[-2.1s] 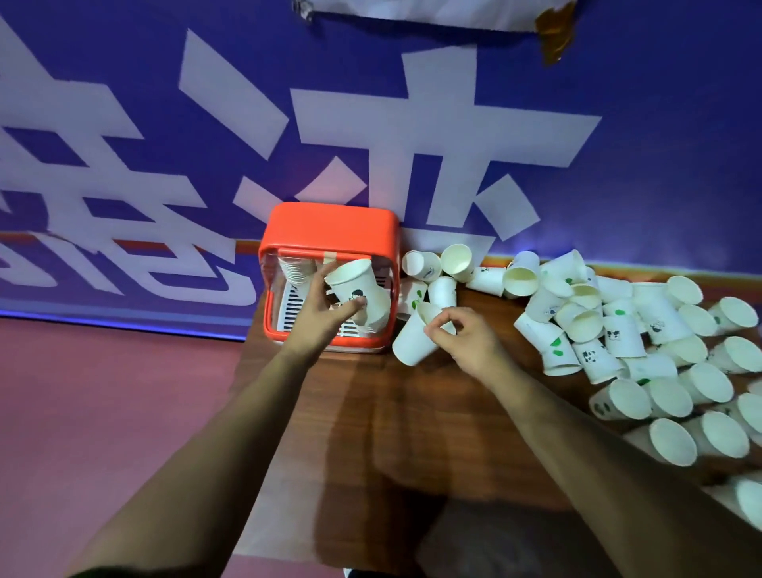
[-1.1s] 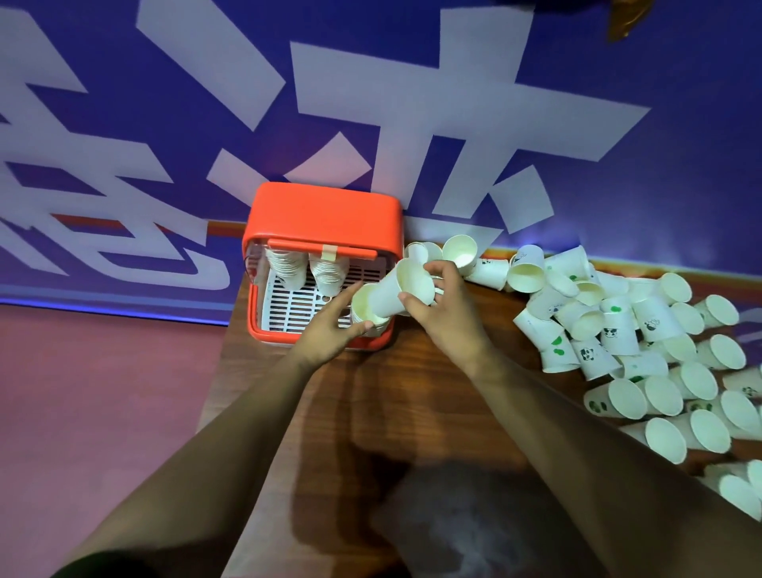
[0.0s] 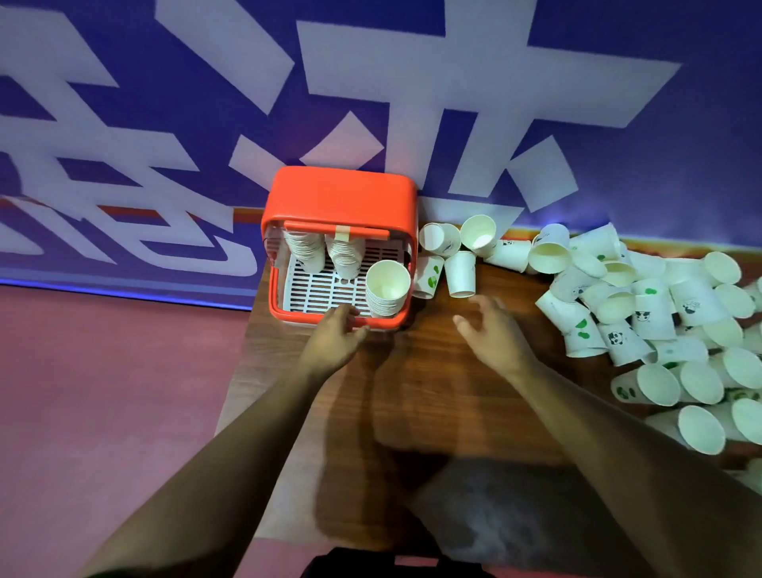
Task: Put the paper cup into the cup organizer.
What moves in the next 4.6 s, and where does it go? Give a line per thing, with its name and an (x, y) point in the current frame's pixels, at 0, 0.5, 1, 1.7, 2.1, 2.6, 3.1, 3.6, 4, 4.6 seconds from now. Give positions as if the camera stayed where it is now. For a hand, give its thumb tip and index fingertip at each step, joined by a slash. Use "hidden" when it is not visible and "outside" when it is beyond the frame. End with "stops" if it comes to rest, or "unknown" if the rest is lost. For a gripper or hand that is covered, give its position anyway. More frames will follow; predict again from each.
paper cup with green dots: (582, 335) (582, 335) (589, 337) (581, 349) (460, 310) (387, 277) (386, 285) hidden hidden hidden
paper cup with green leaf print: (646, 386) (653, 386) (659, 385) (646, 377) (567, 329) (479, 308) (427, 266) (385, 282) (388, 278) (387, 247)
stack of nested paper cups: (386, 300) (386, 300) (386, 300) (386, 300) (386, 300) (386, 300) (386, 300) (386, 300) (383, 295) (384, 260)
left hand: (367, 328)/(359, 317) (524, 341)/(510, 340) (602, 330)/(561, 343) (604, 356)/(551, 344) (466, 319)/(426, 299) (402, 290)/(370, 249) (393, 310)/(374, 261) (351, 305)/(364, 285) (361, 304)/(366, 289) (366, 284)/(370, 265)
right hand: (456, 315)/(470, 295) (630, 369)/(642, 348) (662, 393)/(674, 362) (657, 390)/(659, 363) (573, 338)/(578, 309) (483, 315)/(498, 291) (431, 273)/(452, 244) (382, 296)/(393, 257) (384, 304)/(406, 276) (379, 277)/(391, 259)

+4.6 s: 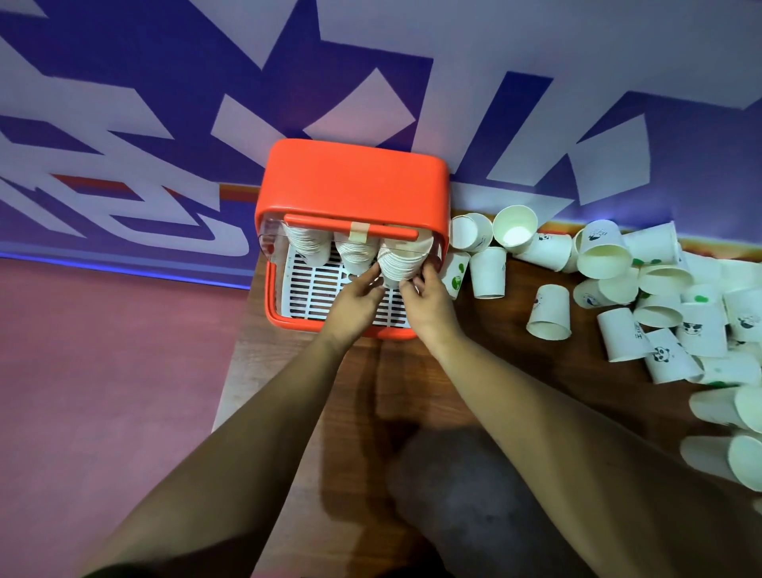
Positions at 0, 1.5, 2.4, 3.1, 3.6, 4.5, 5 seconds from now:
white paper cup: (488, 272) (488, 272) (522, 365) (437, 353) (298, 283) (317, 283) (302, 287)
white paper cup with small dark print: (624, 334) (624, 334) (608, 334) (590, 320) (413, 299) (361, 277) (321, 278)
paper cup with blue logo: (550, 312) (512, 296) (497, 279) stops
left hand: (382, 289)/(386, 264) (506, 330)/(511, 296) (565, 390)/(541, 353) (485, 388)/(452, 356) (320, 318)/(284, 279) (325, 306)/(293, 265) (275, 277)/(287, 275)
right hand: (399, 281)/(411, 257) (539, 314)/(534, 296) (609, 367)/(636, 341) (617, 365)/(645, 316) (412, 324)/(439, 289) (352, 292)/(384, 256) (295, 299)/(325, 246)

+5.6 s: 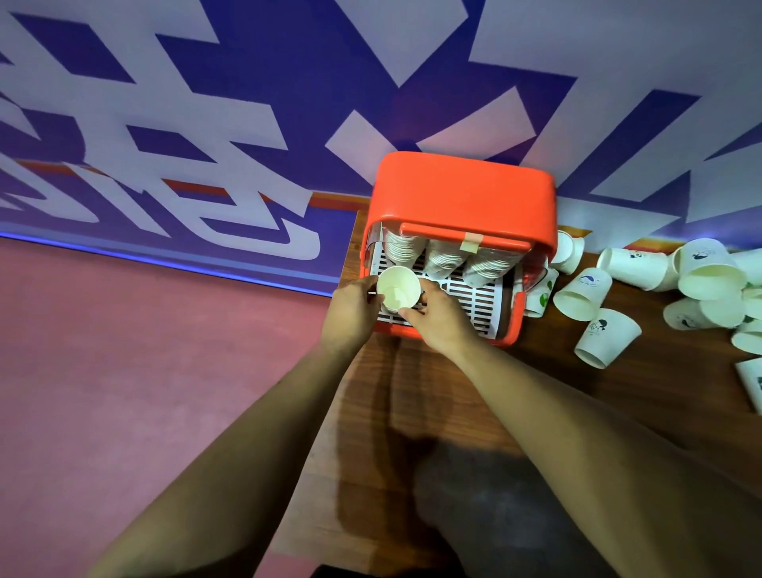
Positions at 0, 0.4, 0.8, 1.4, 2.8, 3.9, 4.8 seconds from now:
paper cup with blue logo: (583, 294) (583, 294) (583, 294) (588, 298) (460, 296) (460, 297) hidden
paper cup with black cartoon print: (607, 338) (607, 338) (607, 338) (595, 342) (514, 315) (486, 283) (438, 294)
left hand: (378, 297)/(377, 278) (434, 297)/(429, 289) (605, 327)/(597, 316) (608, 313)/(597, 296) (486, 312)/(446, 260) (404, 305)/(376, 268) (406, 304)/(382, 267)
right hand: (399, 311)/(412, 280) (486, 342)/(493, 318) (656, 357)/(664, 353) (627, 327)/(621, 340) (531, 304)/(533, 299) (480, 306)/(510, 270) (434, 316)/(454, 280)

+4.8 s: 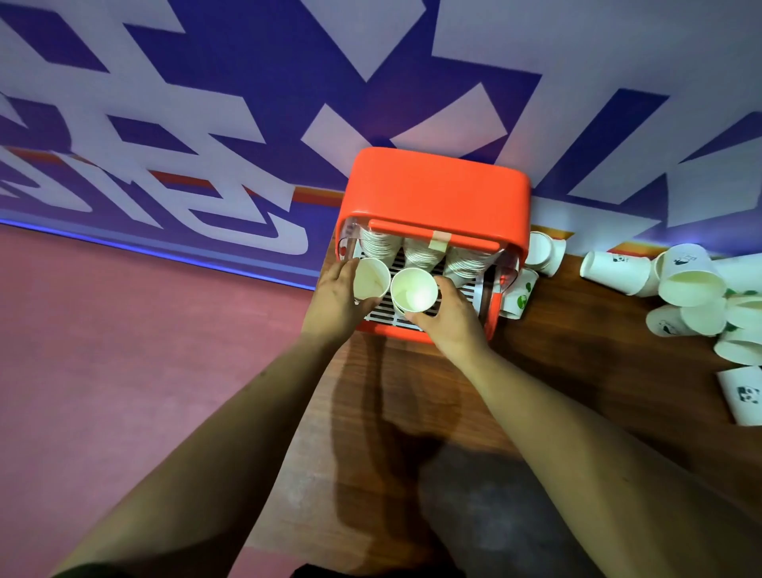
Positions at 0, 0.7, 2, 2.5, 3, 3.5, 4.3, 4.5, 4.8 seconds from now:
paper cup with green logo: (518, 293) (518, 293) (550, 345) (424, 333) (344, 289) (351, 275) (363, 287) (365, 290) (366, 293)
white paper cup: (689, 277) (689, 277) (648, 316) (564, 336) (446, 286) (415, 288) (408, 298) (411, 296) (411, 292)
left hand: (380, 301)/(357, 264) (498, 339)/(492, 322) (567, 361)/(545, 317) (448, 351)/(413, 309) (337, 284)/(323, 276) (373, 298)/(339, 258) (377, 304)/(348, 268) (368, 301)/(344, 269) (375, 312)/(348, 269)
right hand: (406, 314)/(429, 278) (550, 332)/(558, 322) (659, 325)/(680, 292) (570, 351)/(578, 346) (439, 306)/(481, 259) (399, 312)/(436, 266) (398, 319)/(424, 276) (398, 315)/(427, 277) (400, 313)/(427, 272)

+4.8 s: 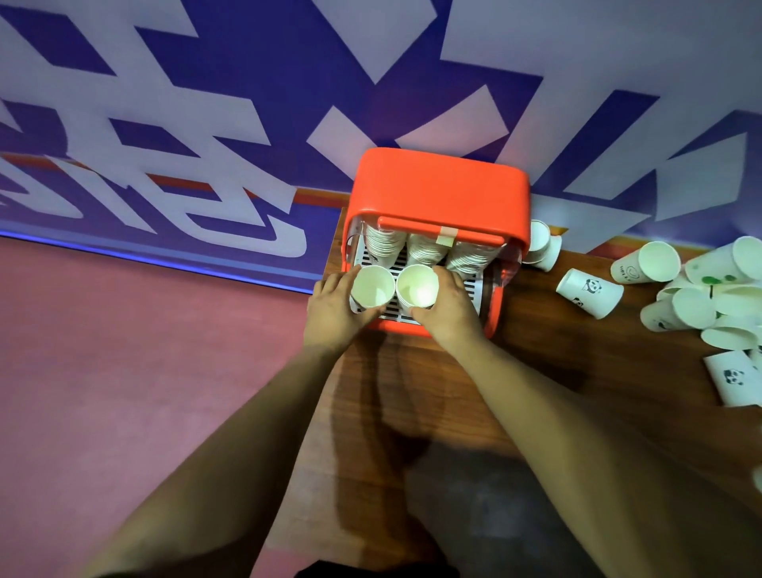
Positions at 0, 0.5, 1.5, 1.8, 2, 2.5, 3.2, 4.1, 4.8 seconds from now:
paper cup with panda print: (589, 293) (589, 293) (599, 305) (590, 317) (592, 328) (565, 339) (368, 273) (372, 286) (371, 285)
paper cup with blue logo: (677, 310) (677, 310) (677, 310) (680, 312) (660, 323) (604, 344) (472, 275) (416, 293) (417, 284)
left hand: (383, 308)/(355, 267) (382, 309)/(356, 282) (609, 323)/(605, 286) (594, 332)/(589, 287) (599, 346)/(579, 306) (577, 357)/(553, 294) (383, 285)/(345, 246) (386, 306)/(359, 270) (381, 302)/(348, 268)
right hand: (407, 308)/(431, 268) (436, 315)/(461, 275) (720, 347)/(735, 324) (683, 340)/(690, 328) (676, 344)/(676, 340) (628, 354)/(639, 351) (470, 300)/(501, 257) (400, 317)/(429, 271) (410, 307)/(447, 273)

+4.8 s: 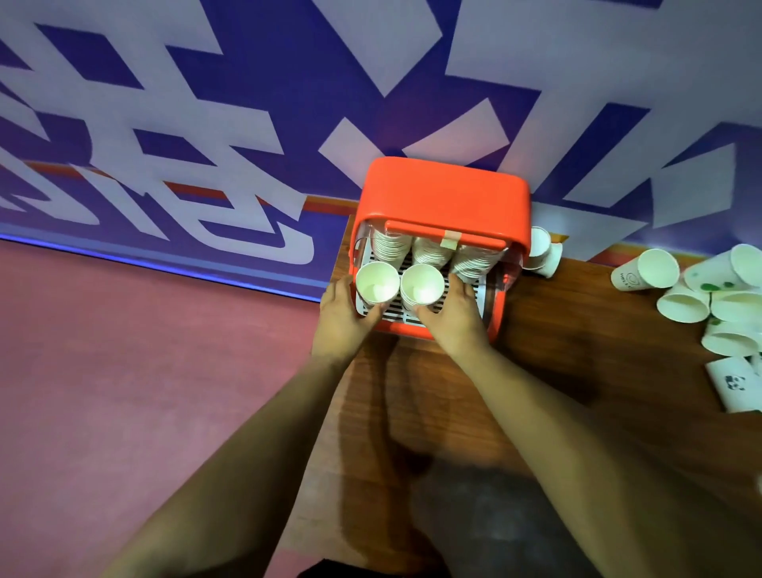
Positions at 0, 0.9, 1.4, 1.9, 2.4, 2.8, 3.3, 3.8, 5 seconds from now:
paper cup with panda print: (377, 285) (466, 320) (466, 320) (466, 320) (466, 320) hidden hidden hidden hidden
paper cup with panda print: (736, 384) (736, 384) (746, 397) (707, 391) (557, 338) (400, 291) (374, 270) (373, 284) (390, 287)
white paper cup: outside outside outside outside (722, 370) (532, 298) (439, 283) (443, 281) (435, 285)
left hand: (387, 303)/(355, 271) outside (761, 414)/outside (743, 424)/(730, 373) (599, 352)/(547, 314) (418, 312)/(388, 269) (389, 292)/(359, 245) (390, 305)/(361, 262) (473, 339)/(466, 323)
right hand: (415, 308)/(450, 276) outside outside outside (725, 377)/(730, 349) (523, 315)/(557, 266) (422, 310)/(456, 253) (423, 303)/(464, 262) (543, 329)/(559, 308)

